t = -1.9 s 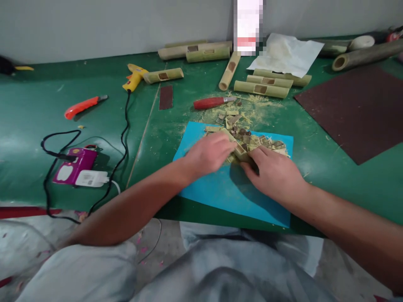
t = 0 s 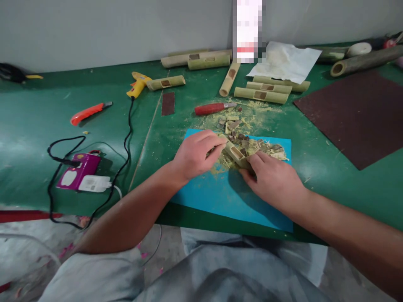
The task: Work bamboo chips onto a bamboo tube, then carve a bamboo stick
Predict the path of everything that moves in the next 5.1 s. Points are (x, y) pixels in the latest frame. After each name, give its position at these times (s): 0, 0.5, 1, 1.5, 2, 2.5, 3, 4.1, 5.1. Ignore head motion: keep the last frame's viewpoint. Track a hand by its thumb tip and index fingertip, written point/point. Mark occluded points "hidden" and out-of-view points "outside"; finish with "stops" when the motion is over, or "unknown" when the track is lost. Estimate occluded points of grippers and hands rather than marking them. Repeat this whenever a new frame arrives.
bamboo tube with a cut slot: (236, 154) (238, 155) (239, 155) (237, 156) (237, 157) (236, 157) (242, 133) (258, 123) (237, 152)
small folded piece of dark sandpaper: (212, 151) (222, 146) (223, 145) (215, 148) (215, 148) (214, 147) (207, 138) (214, 146) (219, 153)
left hand: (224, 145)/(228, 145) (223, 144)/(227, 145) (223, 142)/(227, 143) (224, 147)/(230, 148) (223, 146)/(229, 146) (221, 144)/(228, 143) (203, 137)/(210, 133) (217, 143)/(223, 142) (229, 149)/(234, 147)
right hand: (246, 168)/(250, 169) (245, 169)/(253, 168) (245, 167)/(249, 164) (245, 168)/(248, 166) (245, 168)/(245, 166) (244, 174)/(252, 173) (254, 150)/(255, 149) (256, 144)/(256, 139) (247, 166)/(255, 168)

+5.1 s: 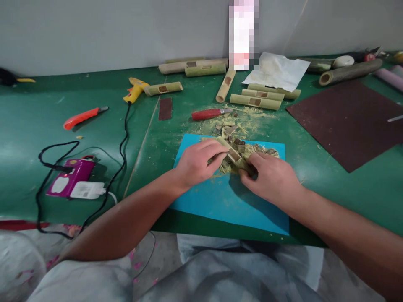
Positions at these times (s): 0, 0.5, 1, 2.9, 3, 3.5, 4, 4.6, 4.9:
small folded piece of dark sandpaper: (215, 158) (223, 163) (219, 164) hidden hidden hidden hidden hidden hidden
left hand: (225, 154)/(230, 152) (231, 161)/(232, 158) (229, 158)/(231, 157) unknown

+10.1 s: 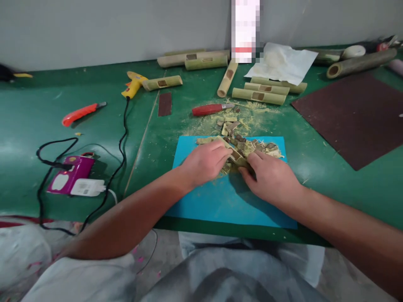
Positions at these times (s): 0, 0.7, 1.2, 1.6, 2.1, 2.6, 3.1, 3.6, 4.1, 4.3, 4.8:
small folded piece of dark sandpaper: hidden hidden hidden hidden hidden (212, 150) (219, 144) (219, 144) (211, 145) (213, 147) (212, 149)
left hand: (229, 156)/(229, 158) (228, 156)/(229, 156) (227, 157)/(228, 157) (227, 156)/(228, 157) (224, 155)/(227, 156) (220, 145)/(225, 144) (219, 143)/(224, 142) (219, 142)/(224, 142) (220, 144)/(223, 142) (221, 146)/(225, 144) (221, 147)/(226, 144)
right hand: (241, 167)/(247, 167) (241, 167)/(245, 168) (241, 167)/(246, 167) (241, 167)/(246, 168) (241, 167)/(246, 168) (241, 167)/(247, 168) (242, 166)/(248, 163) (241, 167)/(238, 159) (241, 168)/(235, 158) stops

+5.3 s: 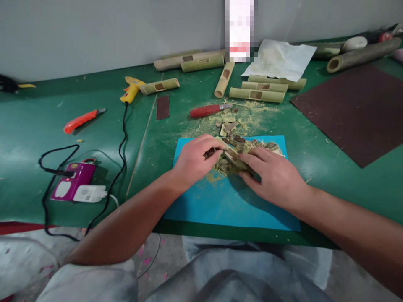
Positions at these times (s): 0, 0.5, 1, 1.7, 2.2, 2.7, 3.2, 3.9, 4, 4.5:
small folded piece of dark sandpaper: (213, 152) (214, 157) (218, 159) (219, 158) (224, 158) hidden hidden hidden hidden hidden
left hand: (221, 150)/(226, 150) (220, 154)/(226, 156) (222, 156)/(227, 157) (224, 159)/(226, 158) (227, 158)/(229, 156) stops

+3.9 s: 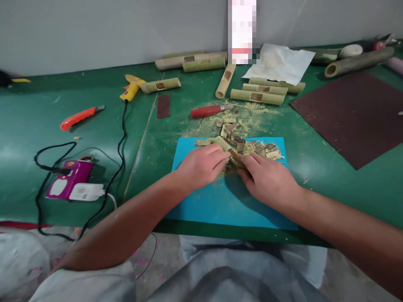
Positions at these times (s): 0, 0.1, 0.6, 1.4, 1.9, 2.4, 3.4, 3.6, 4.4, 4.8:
bamboo tube with a cut slot: (233, 154) (234, 154) (234, 155) (235, 158) (234, 155) (235, 162) (235, 148) (232, 144) (233, 151) (236, 150)
small folded piece of dark sandpaper: hidden hidden hidden (216, 155) (216, 154) (208, 150) (195, 154) (194, 155) (210, 152) (214, 159)
left hand: (230, 158)/(231, 158) (230, 158)/(230, 160) (230, 158)/(231, 158) (225, 151)/(226, 153) (226, 150)/(227, 151) (216, 144)/(220, 141) (205, 145)/(211, 142) (204, 147)/(212, 144) (219, 147)/(221, 148) (224, 153)/(226, 153)
right hand: (241, 169)/(237, 160) (241, 169)/(237, 159) (241, 169)/(239, 163) (239, 171)/(241, 162) (241, 167)/(242, 157) (236, 131)/(237, 125) (242, 119)/(245, 122) (251, 123)/(254, 131) (245, 150)/(247, 149) (246, 159)/(250, 158)

